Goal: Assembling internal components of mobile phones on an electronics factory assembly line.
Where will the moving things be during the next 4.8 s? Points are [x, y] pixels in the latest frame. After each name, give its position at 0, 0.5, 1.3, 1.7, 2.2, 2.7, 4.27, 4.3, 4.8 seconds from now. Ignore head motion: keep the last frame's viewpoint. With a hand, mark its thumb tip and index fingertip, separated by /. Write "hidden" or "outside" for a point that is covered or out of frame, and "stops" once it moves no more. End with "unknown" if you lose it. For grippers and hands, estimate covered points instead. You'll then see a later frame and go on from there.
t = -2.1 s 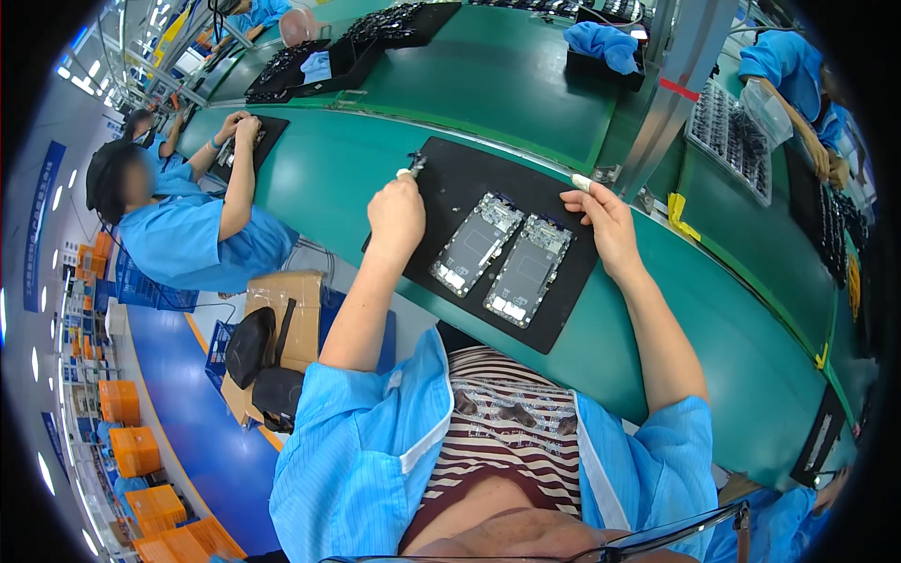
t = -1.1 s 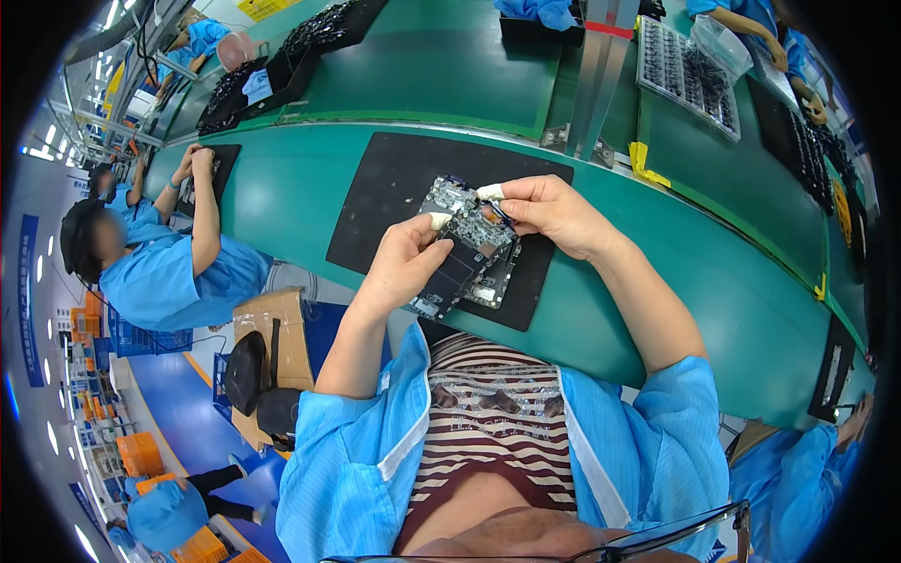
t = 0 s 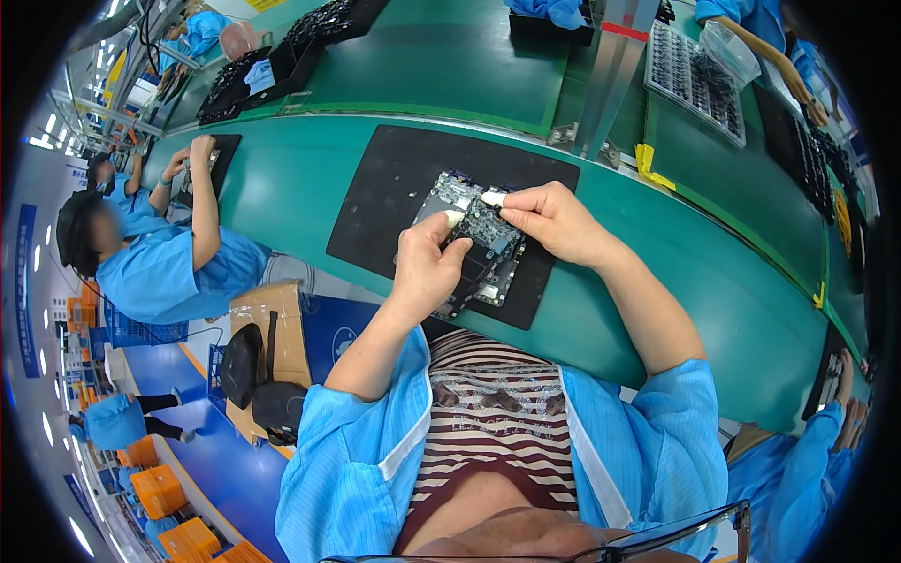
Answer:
black rectangular mat: [453, 224] [453, 224] [453, 224] [466, 226] [630, 283] [686, 300] [764, 340] stops
phone circuit board: [470, 256] [469, 260] [391, 201] [754, 339] stops
left hand: [468, 238]/[458, 240] [461, 248]/[448, 251] [390, 175]/[367, 166] [383, 190]/[373, 183] [522, 237]/[542, 226] [569, 261]/[577, 235] [541, 244]/[542, 229] [541, 244]/[543, 227] [580, 183]/[551, 142]
right hand: [502, 214]/[494, 219] [498, 224]/[500, 233] [526, 176]/[513, 157] [497, 223]/[482, 199] [539, 308]/[533, 270] [605, 295]/[616, 261] [529, 192]/[525, 174] [530, 191]/[526, 173] [548, 180]/[549, 150]

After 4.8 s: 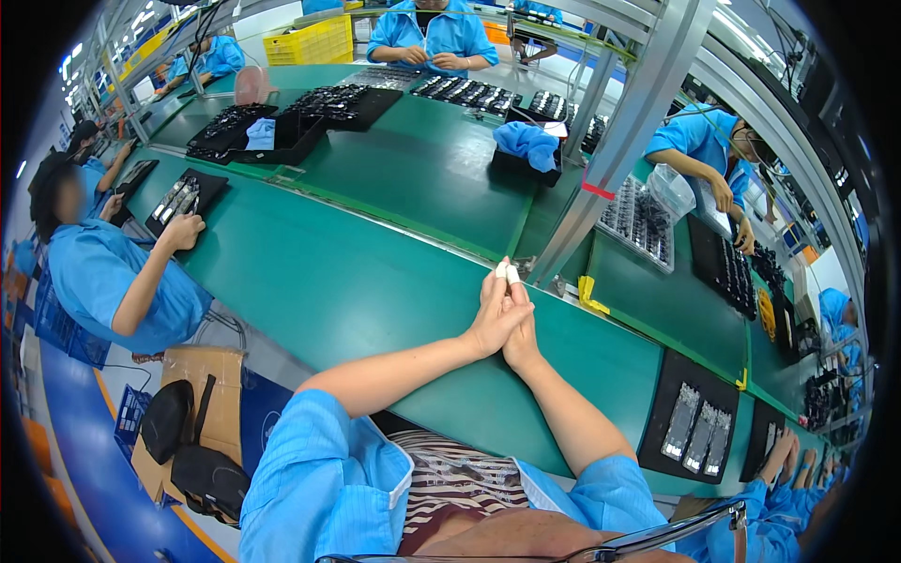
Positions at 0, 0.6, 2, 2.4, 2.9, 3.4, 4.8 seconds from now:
black rectangular mat: [184, 204] [184, 204] [407, 325] stops
phone circuit board: [184, 205] [184, 205] [184, 205] [434, 327] [434, 349] [451, 363] [473, 356]
left hand: [529, 305]/[508, 268] [532, 306]/[500, 260] [479, 363]/[456, 315] [444, 349]/[433, 315] [429, 345]/[419, 343] [438, 359]/[448, 350] [447, 352]/[442, 354]
right hand: [502, 301]/[506, 275] [509, 294]/[510, 268] [499, 310]/[494, 299] [483, 317]/[477, 300] [490, 304]/[483, 282] [483, 322]/[463, 309] [481, 338]/[464, 328]

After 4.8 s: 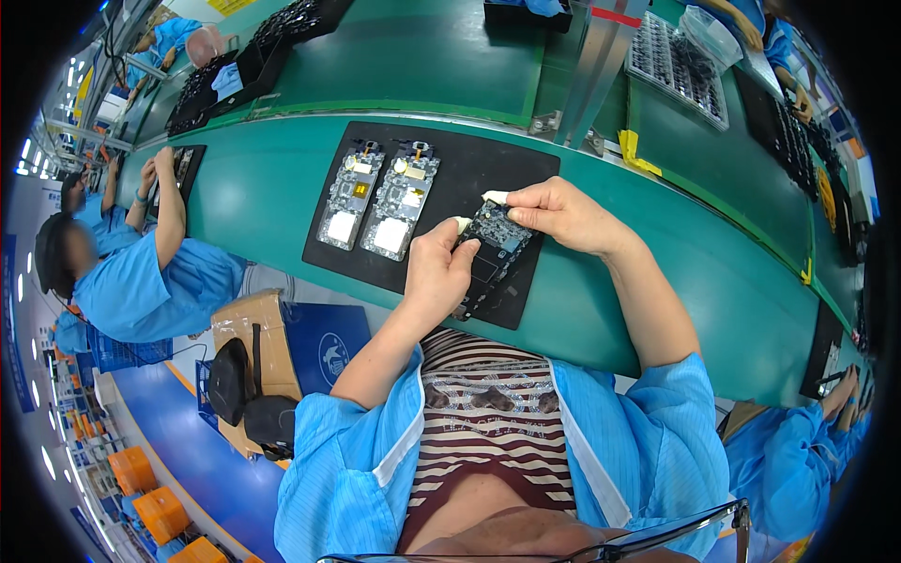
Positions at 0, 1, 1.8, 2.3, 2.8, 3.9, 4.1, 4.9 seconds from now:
phone circuit board: [484, 256] [490, 273] stops
phone circuit board: [400, 200] [406, 186] [476, 254] [481, 256] [484, 258] [438, 234] [442, 225] [442, 225]
phone circuit board: [352, 194] [352, 194] [352, 194] [352, 194] [352, 194] [352, 194] [352, 194] [381, 207]
left hand: [474, 241]/[470, 244] [427, 199]/[405, 192] [457, 233]/[468, 227] [459, 232]/[464, 229] [463, 232]/[457, 239] [423, 198]/[414, 191] [415, 199]/[400, 187] [356, 184]/[368, 182]
right hand: [509, 220]/[489, 210] [534, 179]/[526, 159] [513, 189]/[483, 186] [512, 204]/[484, 195] [507, 204]/[486, 197] [517, 178]/[507, 151] [524, 175]/[515, 148] [518, 179]/[506, 155]

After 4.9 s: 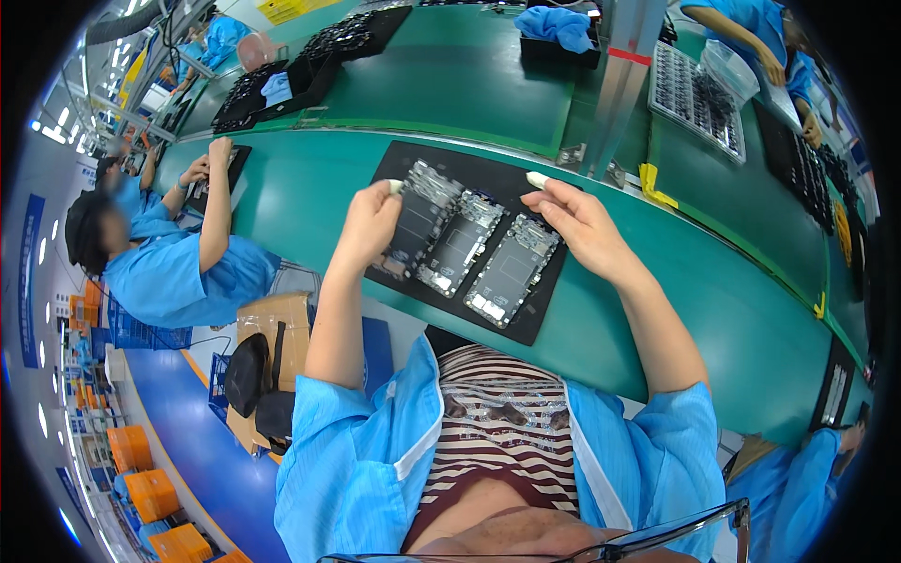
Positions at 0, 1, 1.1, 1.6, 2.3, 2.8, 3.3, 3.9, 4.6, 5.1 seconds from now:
black rectangular mat: [467, 238] [467, 238] [467, 238] [467, 238] [467, 238] [467, 238] [467, 238] [457, 242] [646, 301] [687, 317]
phone circuit board: [415, 221] [483, 270] [483, 271] [487, 269] [490, 266] [482, 270] [414, 220] [759, 355] stops
left hand: [394, 198]/[405, 197] [475, 257]/[484, 249] [476, 258]/[483, 248] [478, 257]/[475, 257] [480, 251]/[470, 258] [475, 261]/[463, 265] [408, 198]/[415, 193] [393, 210]/[377, 198] [523, 245]/[541, 233] [517, 255]/[526, 227]
right hand: [542, 203]/[533, 182] [527, 228]/[507, 216] [529, 228]/[509, 216] [529, 234]/[510, 217] [526, 229]/[515, 228] [519, 246]/[515, 242] [529, 218]/[522, 188] [513, 266]/[497, 243] [527, 290]/[546, 247] [611, 286]/[626, 267]

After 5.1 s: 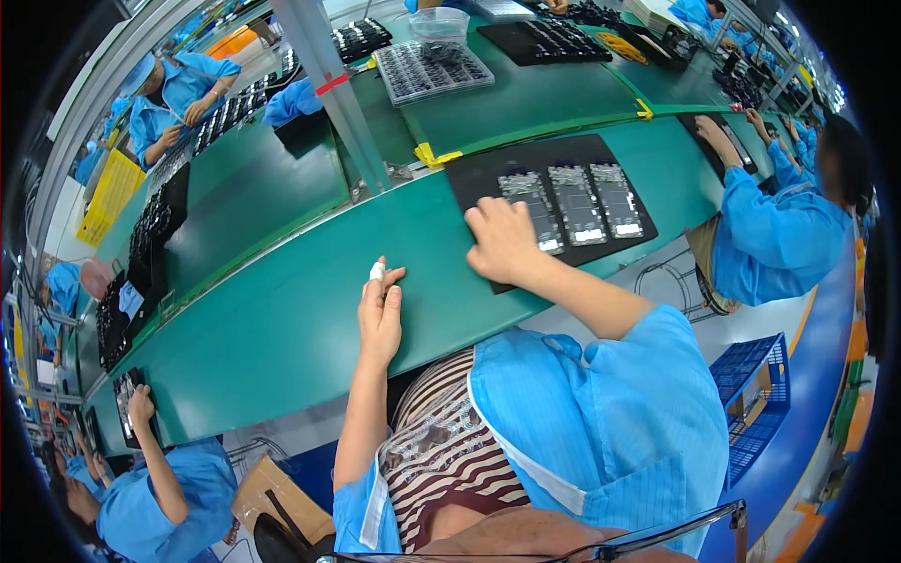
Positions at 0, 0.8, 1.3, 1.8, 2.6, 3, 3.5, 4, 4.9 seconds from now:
black rectangular mat: [552, 208] [711, 136] [711, 136] [711, 136] [711, 136] [711, 136] [711, 136] [711, 136] hidden
black rectangular mat: [132, 407] [132, 407] [132, 407] [238, 364] [369, 312] [385, 309] stops
phone circuit board: hidden [246, 367] [246, 367] [246, 367] [246, 367] [421, 256] [396, 252] [431, 304] [438, 294]
left hand: [395, 286]/[384, 262] [432, 267]/[425, 253] [380, 282]/[377, 270] [308, 334]/[283, 347] [493, 251]/[462, 236] [440, 266]/[415, 243] [399, 264]/[382, 251] [419, 298]/[420, 294] [429, 294]/[428, 290]
right hand: [480, 244]/[477, 222] [550, 205]/[539, 177] [542, 203]/[526, 181] [546, 206]/[530, 184] [528, 220]/[516, 199] [471, 237]/[450, 233] [424, 263]/[408, 234] [436, 239]/[417, 255] [449, 245]/[424, 245]

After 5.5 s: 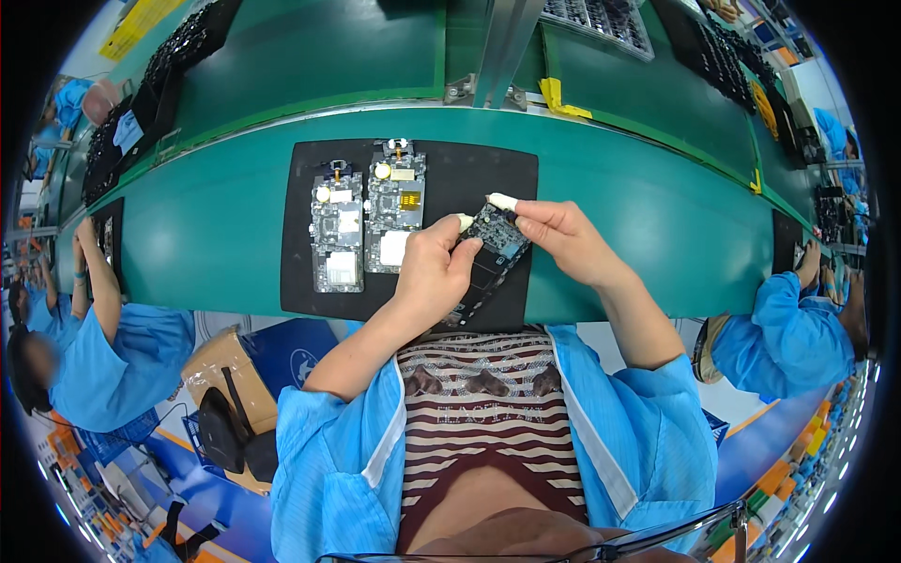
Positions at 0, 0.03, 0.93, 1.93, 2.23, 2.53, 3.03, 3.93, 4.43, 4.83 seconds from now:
phone circuit board: [396, 205] [396, 205] [396, 205] [405, 207] [442, 259] [441, 261] [445, 260] [447, 267] [432, 241] [426, 244]
left hand: [474, 242]/[465, 249] [474, 242]/[466, 249] [489, 237]/[485, 222] [380, 194]/[383, 174] [438, 241]/[450, 224] [435, 242]/[439, 242] [438, 237]/[432, 247] [439, 243]/[434, 245] [421, 217]/[405, 193] [365, 216]/[344, 207]
right hand: [517, 222]/[493, 205] [518, 223]/[494, 207] [530, 198]/[514, 193] [532, 182]/[518, 158] [493, 188]/[463, 189] [486, 204]/[460, 195] [489, 213]/[466, 200] [488, 237]/[476, 232] [506, 226]/[499, 176] [506, 231]/[495, 187]

